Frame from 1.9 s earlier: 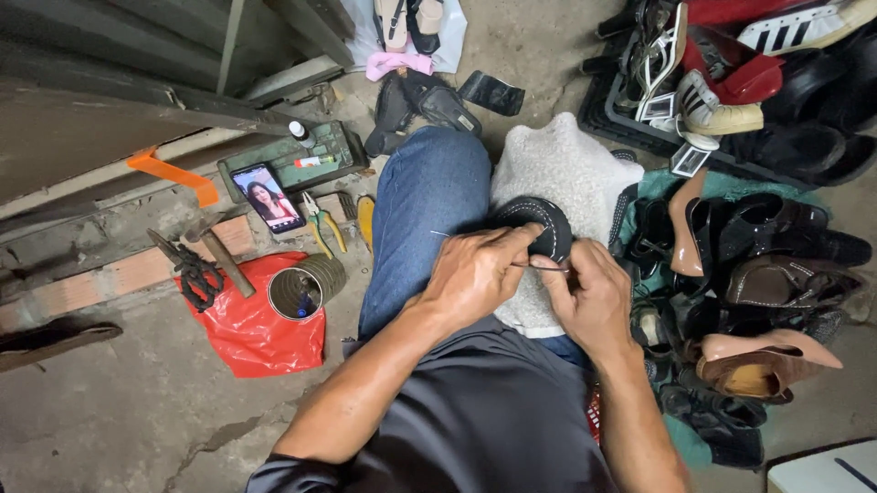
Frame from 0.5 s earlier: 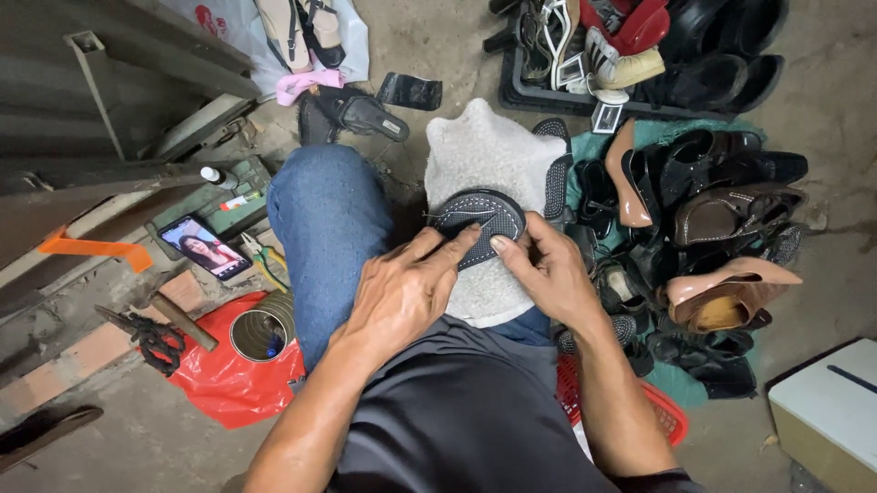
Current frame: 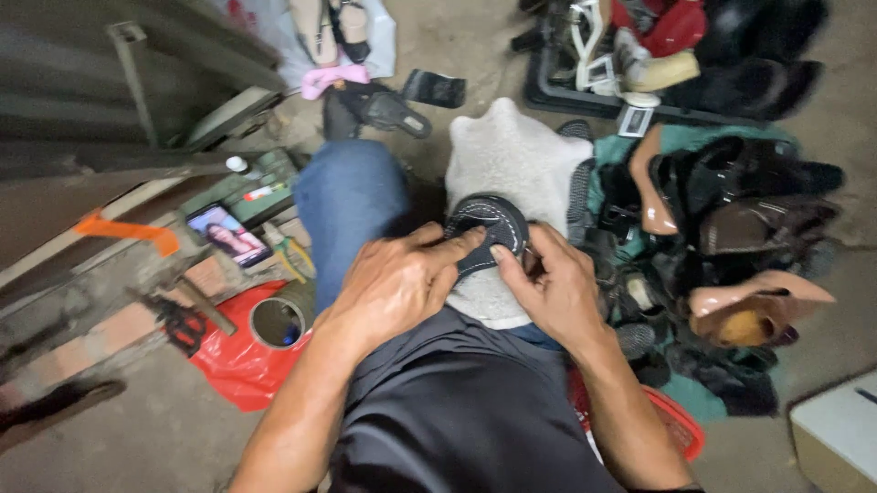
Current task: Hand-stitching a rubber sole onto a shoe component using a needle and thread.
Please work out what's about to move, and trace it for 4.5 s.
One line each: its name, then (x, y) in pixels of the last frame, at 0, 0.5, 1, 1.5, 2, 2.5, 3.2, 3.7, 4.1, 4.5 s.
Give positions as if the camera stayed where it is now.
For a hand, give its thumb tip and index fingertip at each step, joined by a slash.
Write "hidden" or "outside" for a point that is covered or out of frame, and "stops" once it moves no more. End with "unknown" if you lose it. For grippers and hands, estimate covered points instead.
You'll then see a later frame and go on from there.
black rubber sole with white stitching: (486, 236) (482, 237) (465, 242) (465, 247) (457, 250) (454, 249) (453, 250) (452, 250) (445, 256) (443, 253)
stitching awl with dark handle: (452, 244) hidden hidden hidden hidden hidden hidden hidden (405, 244) (374, 257)
white thread: (473, 216) (486, 229) (500, 243) (515, 257) (475, 238) (478, 229) (484, 215) (475, 234) (426, 238) (421, 232)
left hand: (445, 263)/(481, 244) (450, 249)/(483, 245) (436, 249)/(443, 229) (438, 238)/(448, 244) (432, 239)/(449, 235) (430, 238)/(447, 227) (428, 236)/(444, 229) (433, 235)/(443, 231) (437, 250)/(398, 256) (408, 261)/(373, 265)
right hand: (496, 252)/(511, 251) (476, 259)/(503, 268) (530, 216)/(550, 193) (548, 260)/(534, 260) (485, 245)/(475, 221) (493, 240)/(490, 213) (494, 224)/(502, 192) (486, 246)/(483, 206) (477, 250)/(453, 228) (518, 259)/(492, 250)

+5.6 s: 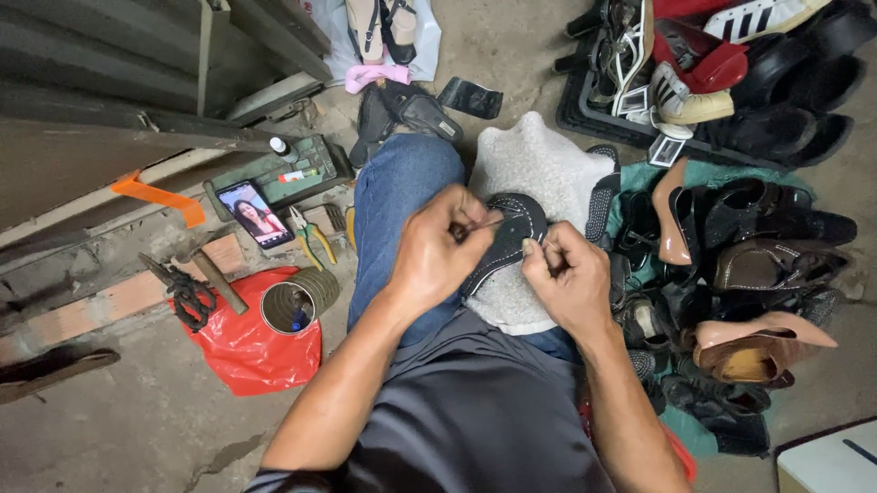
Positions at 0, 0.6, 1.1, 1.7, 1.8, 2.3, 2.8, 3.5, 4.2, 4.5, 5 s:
black rubber sole with white stitching: (503, 241) (517, 235) (484, 244) (489, 244) (496, 239) (506, 235) stops
stitching awl with dark handle: (460, 231) (498, 233) (357, 273) (406, 245) (416, 248) (480, 266) (473, 239) (488, 239) hidden hidden hidden
white thread: (504, 216) (526, 231) (441, 239) (488, 230) (510, 227) (513, 223) (505, 226) (516, 218) stops
left hand: (491, 227)/(483, 225) (496, 221)/(497, 223) (386, 275)/(397, 268) (473, 255)/(484, 252) (476, 254)/(491, 249) (497, 252)/(511, 245) (472, 247)/(489, 231) (487, 256)/(520, 240) (480, 256)/(519, 241) stops
right hand: (529, 242)/(544, 263) (533, 241)/(544, 255) (556, 230)/(552, 250) (519, 237)/(520, 224) (529, 234)/(530, 246) (510, 258)/(546, 269) (535, 244)/(547, 262) (536, 245)/(548, 260) (532, 245)/(551, 264) stops

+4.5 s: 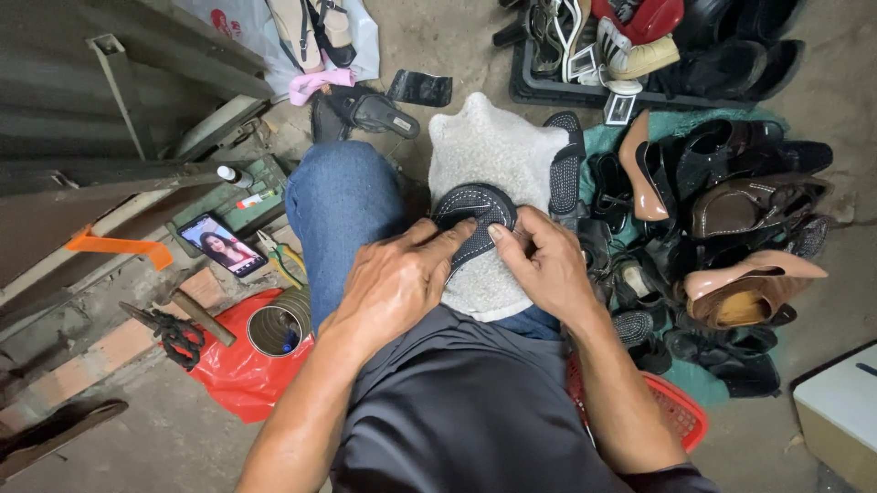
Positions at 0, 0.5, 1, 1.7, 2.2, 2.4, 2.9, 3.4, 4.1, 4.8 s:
black rubber sole with white stitching: (473, 227) (471, 227) (466, 229) (444, 234) (441, 238) (438, 236) (440, 235) (452, 231) (466, 228) (440, 237)
stitching awl with dark handle: hidden hidden hidden hidden hidden (417, 217) (372, 243) (419, 247) (449, 224) (374, 255)
white thread: (469, 208) (469, 208) hidden hidden (461, 212) (458, 220) (419, 220) (452, 217) (474, 218) (422, 235)
left hand: (435, 247)/(474, 230) (436, 247)/(471, 233) (446, 233)/(467, 234) (422, 222)/(433, 215) (432, 221)/(423, 234) (432, 219)/(406, 233) (399, 241)/(376, 256) (440, 244)/(441, 234) (451, 209)/(460, 203) (396, 245)/(397, 204)
right hand: (493, 232)/(513, 247) (487, 233)/(510, 249) (468, 237)/(502, 252) (472, 223)/(469, 213) (470, 222)/(455, 203) (472, 235)/(456, 194) (510, 249)/(504, 271) (453, 246)/(478, 186) (469, 240)/(484, 191) (545, 205)/(554, 195)

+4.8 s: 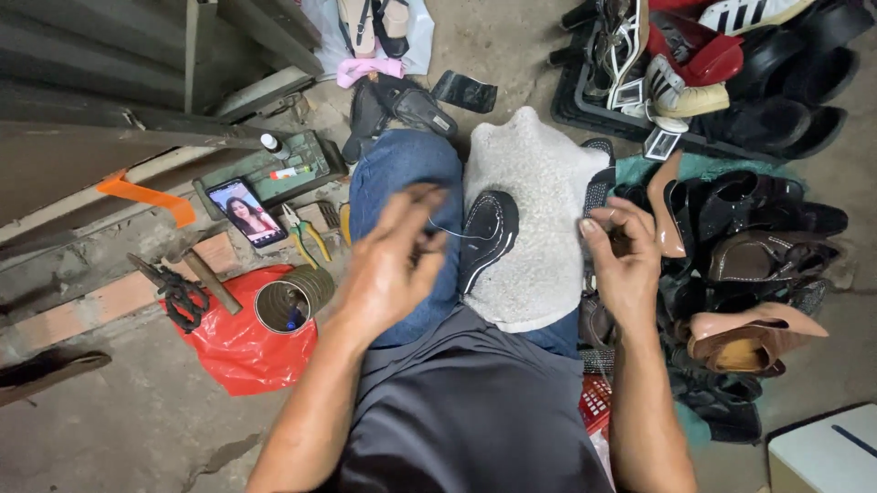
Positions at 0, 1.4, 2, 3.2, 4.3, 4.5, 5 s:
black rubber sole with white stitching: (486, 238) (515, 227) (520, 226) (522, 223) (518, 214) (516, 241) (505, 258)
stitching awl with dark handle: (419, 246) (478, 246) (487, 244) (488, 243) (404, 222) (384, 221) (356, 207)
white thread: (463, 234) (515, 235) (524, 232) (525, 224) (491, 187) (482, 189) (455, 182)
left hand: (441, 240)/(449, 199) (505, 245)/(503, 233) (516, 249)/(512, 243) (505, 244)/(516, 229) (431, 228)/(443, 205) (414, 223)/(421, 204) (393, 200)/(398, 192)
right hand: (584, 223)/(593, 214) (530, 243)/(536, 238) (535, 240)/(538, 245) (534, 237)/(550, 257) (561, 202)/(579, 224) (551, 214)/(575, 236) (533, 225)/(561, 248)

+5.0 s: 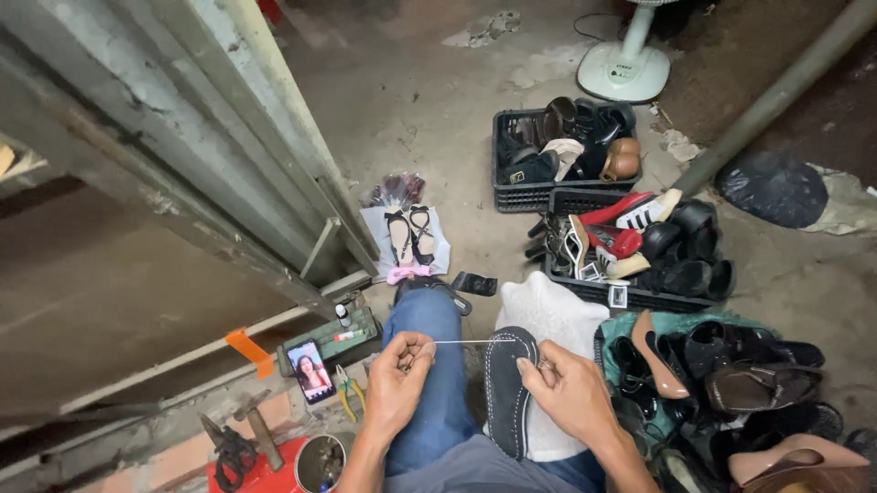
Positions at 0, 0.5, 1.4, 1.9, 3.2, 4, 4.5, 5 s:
black rubber sole with white stitching: (508, 389) (499, 359) (515, 345) (518, 342) (502, 358) (496, 360) stops
stitching awl with dark handle: (407, 360) (405, 349) (505, 323) (513, 316) hidden hidden hidden hidden
white thread: (470, 341) (453, 320) (486, 297) (486, 297) hidden hidden (504, 317) (503, 320)
left hand: (431, 355)/(434, 350) (418, 347)/(418, 332) (495, 344)/(509, 323) (504, 329)/(521, 316) (470, 332)/(496, 316) (475, 329)/(481, 321) stops
right hand: (526, 368)/(548, 383) (523, 338)/(538, 357) (533, 347)/(545, 348) (532, 346)/(540, 344) (499, 353)/(510, 336) (518, 329)/(517, 298) (522, 335)/(511, 332) (510, 340)/(502, 309)

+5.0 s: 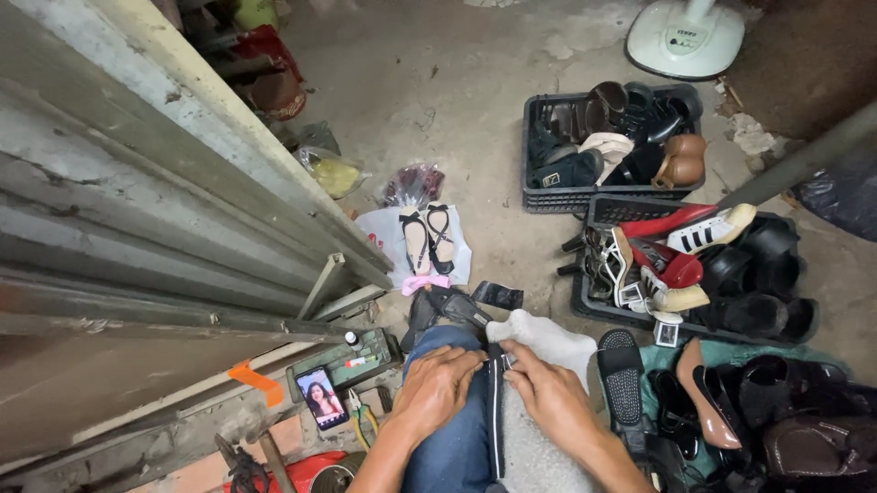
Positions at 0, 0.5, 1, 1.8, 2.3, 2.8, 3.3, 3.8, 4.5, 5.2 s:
black rubber sole with white stitching: (495, 408) (496, 404) (491, 400) (492, 398) (490, 399) (493, 391) (493, 391) (503, 379) stops
stitching awl with dark handle: hidden hidden (473, 360) (481, 358) (476, 361) (432, 371) (413, 385) (371, 414) (490, 369) (486, 358)
white thread: (506, 362) (508, 360) (510, 358) (500, 350) (504, 358) (463, 352) (466, 349) (499, 337) (516, 336) (512, 337)
left hand: (472, 371)/(481, 359) (479, 371)/(479, 364) (473, 358)/(479, 367) (475, 358)/(480, 368) (478, 366)/(476, 367) (454, 378)/(428, 382) (435, 371)/(438, 373) (385, 399)/(392, 405) (506, 362)/(508, 358) (501, 354)/(503, 350)
right hand: (514, 378)/(506, 340) (523, 375)/(510, 331) (541, 379)/(525, 338) (520, 355)/(510, 348) (526, 371)/(515, 339) (528, 392)/(515, 392) (521, 373)/(529, 380) (498, 374)/(519, 331) (515, 376)/(528, 330) (513, 373)/(525, 328)

